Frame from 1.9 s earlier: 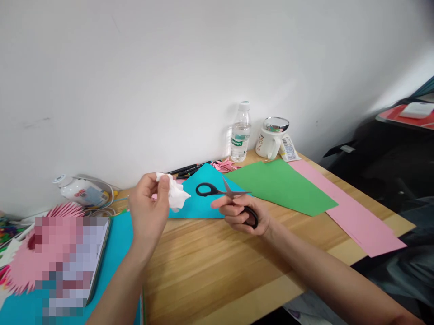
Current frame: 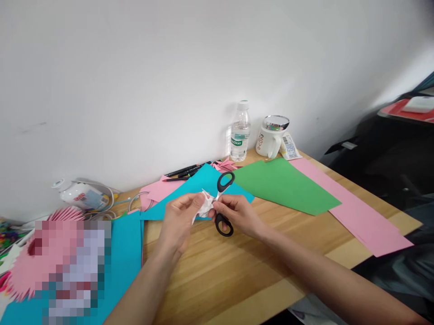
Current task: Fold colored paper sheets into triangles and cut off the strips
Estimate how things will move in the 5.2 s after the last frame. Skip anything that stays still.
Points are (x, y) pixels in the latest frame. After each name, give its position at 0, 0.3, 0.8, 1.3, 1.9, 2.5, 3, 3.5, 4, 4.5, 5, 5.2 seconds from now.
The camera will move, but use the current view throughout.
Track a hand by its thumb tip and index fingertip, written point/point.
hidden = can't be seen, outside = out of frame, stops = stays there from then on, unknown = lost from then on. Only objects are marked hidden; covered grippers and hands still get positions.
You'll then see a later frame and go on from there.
crumpled white tissue: (205, 205) (210, 203) (209, 207) (213, 202) (208, 198) (215, 200) (217, 199) (196, 194) (208, 200) (212, 205) (208, 205) (196, 198)
left hand: (208, 194)/(208, 202) (216, 199)/(212, 203) (214, 201)/(212, 213) (215, 200)/(212, 209) (217, 204)/(210, 187) (220, 203)/(216, 196) (220, 202)/(216, 195) (200, 191)/(195, 183) (214, 199)/(206, 186) (214, 201)/(210, 198) (211, 200)/(208, 198) (197, 193)/(192, 190)
right hand: (212, 204)/(213, 217) (212, 205)/(215, 219) (211, 207)/(220, 222) (214, 201)/(222, 216) (216, 198)/(225, 215) (215, 202)/(231, 219) (213, 201)/(230, 218) (223, 187)/(212, 211) (216, 190)/(215, 212) (210, 201)/(219, 224) (208, 203)/(222, 224) (218, 191)/(218, 222)

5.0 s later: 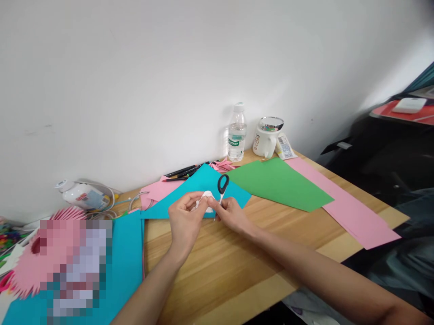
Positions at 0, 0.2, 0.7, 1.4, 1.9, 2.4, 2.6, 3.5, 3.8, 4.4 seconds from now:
black-handled scissors: (220, 199) (218, 198) (219, 199) (219, 203) (203, 193) (220, 186) (219, 188) (236, 183) (233, 185) (219, 199)
crumpled white tissue: (206, 201) (194, 195) (193, 193) (131, 184) (133, 184) stops
folded blue paper sheet: (199, 185) (199, 185) (199, 185) (199, 185) (199, 185) (199, 185) (197, 194) (181, 175) (184, 176) (138, 156)
left hand: (209, 197)/(206, 195) (196, 190)/(190, 188) (194, 188)/(190, 186) (130, 188)/(123, 188) (149, 185)/(147, 184) (189, 222)/(172, 230) (188, 212)/(175, 220) (185, 190)/(177, 187) (192, 192)/(180, 180) (167, 175)/(155, 170)
right hand: (206, 200)/(220, 220) (216, 189)/(216, 218) (219, 184)/(210, 210) (206, 206)/(207, 209) (213, 206)/(204, 185) (217, 190)/(216, 181) (214, 188)/(214, 185) (223, 184)/(231, 180) (221, 186)/(227, 181) (204, 210)/(208, 199)

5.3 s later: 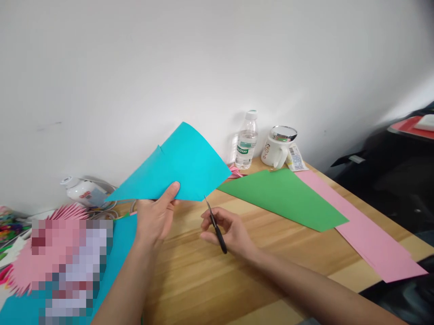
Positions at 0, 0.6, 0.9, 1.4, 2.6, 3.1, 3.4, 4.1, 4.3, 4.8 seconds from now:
folded blue paper sheet: (180, 169) (186, 174) (188, 176) (192, 183) (192, 184) (192, 187) (192, 187) (193, 186) (193, 185) (188, 179)
left hand: (182, 185)/(170, 177) (185, 187)/(175, 179) (189, 188)/(178, 175) (193, 191)/(184, 194) (195, 193)/(181, 208) (195, 193)/(188, 191) (195, 192)/(186, 185) (196, 192)/(188, 185) (197, 193)/(189, 189) (188, 186)/(171, 173)
right hand: (200, 241)/(205, 220) (201, 245)/(198, 222) (203, 242)/(198, 221) (203, 243)/(202, 221) (202, 243)/(207, 222) (205, 236)/(213, 223) stops

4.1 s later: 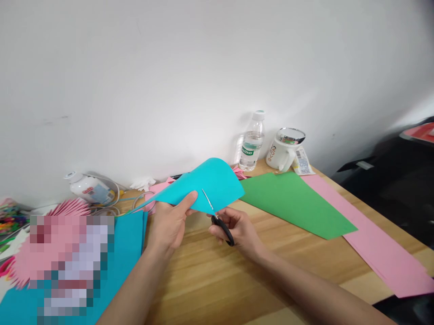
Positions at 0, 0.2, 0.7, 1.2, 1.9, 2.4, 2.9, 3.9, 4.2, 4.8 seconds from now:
folded blue paper sheet: (197, 186) (197, 185) (193, 178) (197, 182) (194, 182) (193, 182) (194, 180) (195, 176) (195, 176) (191, 182)
left hand: (200, 193)/(192, 184) (202, 193)/(193, 188) (192, 186)/(175, 172) (196, 189)/(187, 183) (199, 192)/(187, 195) (199, 192)/(183, 206) unknown
right hand: (206, 236)/(213, 223) (208, 236)/(213, 222) (209, 235)/(212, 223) (209, 235)/(210, 220) (209, 232)/(216, 228) (209, 232)/(220, 233) (208, 232)/(222, 237) (213, 230)/(211, 214) (213, 232)/(209, 218) (213, 228)/(208, 213)

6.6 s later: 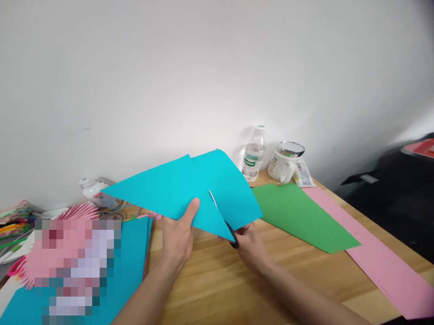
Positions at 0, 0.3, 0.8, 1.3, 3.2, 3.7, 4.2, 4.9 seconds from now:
black-handled scissors: (223, 218) (223, 218) (226, 215) (226, 216) (222, 195) (220, 216) (219, 221) (218, 228)
folded blue paper sheet: (192, 189) (192, 188) (199, 191) (198, 190) (192, 182) (197, 171) (201, 178) (162, 178)
left hand: (200, 197)/(178, 183) (199, 197)/(178, 183) (207, 200)/(184, 186) (205, 200)/(184, 185) (191, 195)/(177, 179) (184, 195)/(183, 184) (186, 195)/(188, 184) (172, 186)/(155, 175)
right hand: (217, 234)/(219, 233) (218, 232)/(221, 237) (218, 228)/(217, 207) (218, 228)/(221, 200) (221, 225)/(220, 209) (218, 235)/(219, 217) unknown

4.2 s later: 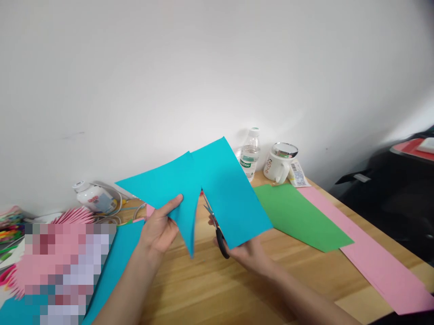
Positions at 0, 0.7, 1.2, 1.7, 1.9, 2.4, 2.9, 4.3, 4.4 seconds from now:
black-handled scissors: (215, 223) (214, 231) (216, 213) (225, 211) (225, 211) (226, 212) (224, 211) (225, 200) (225, 200)
folded blue paper sheet: (197, 181) (157, 182) (170, 182) (192, 191) (192, 190) (191, 189) (191, 189) (197, 192) (197, 192)
left hand: (182, 197)/(184, 187) (167, 189)/(151, 178) (173, 191)/(164, 179) (194, 200)/(180, 184) (194, 200)/(179, 184) (196, 200)/(180, 184) (197, 200)/(180, 184) (201, 203)/(184, 186) (201, 203)/(184, 187)

